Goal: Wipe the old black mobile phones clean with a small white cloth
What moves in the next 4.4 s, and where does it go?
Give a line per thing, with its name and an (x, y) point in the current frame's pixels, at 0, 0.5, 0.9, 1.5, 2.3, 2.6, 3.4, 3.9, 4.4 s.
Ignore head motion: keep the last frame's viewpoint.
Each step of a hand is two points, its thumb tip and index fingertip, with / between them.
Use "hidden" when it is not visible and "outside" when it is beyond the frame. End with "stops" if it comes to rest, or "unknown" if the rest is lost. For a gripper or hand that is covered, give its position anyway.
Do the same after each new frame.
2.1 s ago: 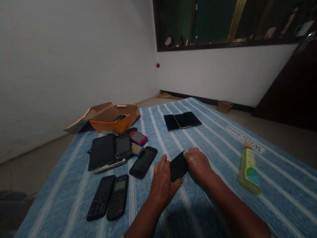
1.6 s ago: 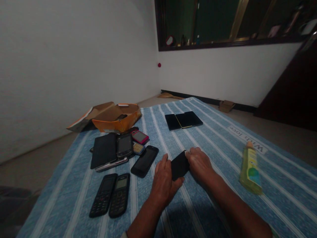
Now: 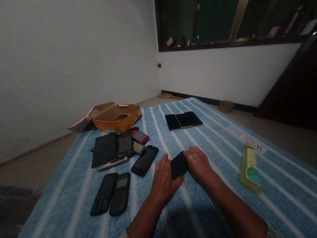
right hand: (188, 156)/(186, 156) (188, 156)/(186, 157) (189, 156)/(187, 157) (190, 158)/(189, 159) (189, 156)/(188, 157) (189, 156)/(187, 157) (188, 156)/(186, 156) (189, 157)/(188, 158) (191, 158)/(190, 161)

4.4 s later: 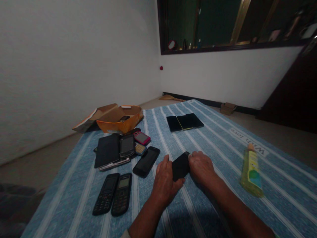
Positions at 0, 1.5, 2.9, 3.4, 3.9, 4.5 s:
left hand: (180, 180)/(175, 163) (180, 180)/(176, 164) (181, 180)/(175, 166) (181, 181)/(176, 166) (181, 180)/(175, 166) (178, 176)/(171, 156)
right hand: (192, 160)/(191, 162) (193, 159)/(192, 161) (196, 162)/(194, 163) (199, 164)/(196, 166) (200, 165)/(197, 166) (203, 161)/(199, 164)

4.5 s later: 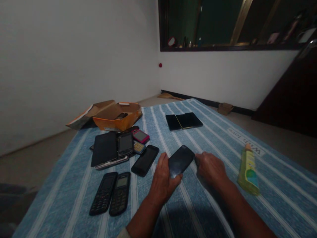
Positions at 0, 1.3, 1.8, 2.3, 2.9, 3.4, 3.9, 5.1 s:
small white cloth: hidden (196, 158) (196, 157) (195, 150) (188, 152) (186, 153) (184, 155) (182, 157)
left hand: (177, 175)/(170, 155) (177, 171)/(170, 152) (177, 170)/(169, 151) (176, 170)/(168, 152) (176, 173)/(168, 154) (177, 173)/(171, 162) stops
right hand: (202, 160)/(198, 163) (202, 154)/(194, 148) (202, 153)/(194, 147) (199, 151)/(194, 145) (191, 156)/(187, 155) (189, 159)/(185, 158) (186, 161)/(181, 161) (185, 163)/(179, 162)

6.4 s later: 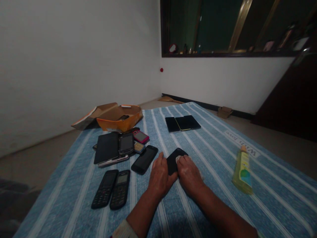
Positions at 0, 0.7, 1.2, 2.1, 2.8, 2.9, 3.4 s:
small white cloth: (178, 159) (178, 159) (178, 159) (178, 159) (174, 163) (173, 166) (167, 165)
left hand: (174, 171)/(168, 161) (175, 171)/(168, 161) (174, 171)/(169, 161) (174, 172)/(168, 161) (166, 179)/(162, 165) stops
right hand: (179, 166)/(176, 164) (179, 166)/(176, 164) (180, 165)/(175, 164) (180, 166)/(176, 165) (175, 173)/(171, 169) (174, 175)/(169, 169) (171, 173)/(165, 172)

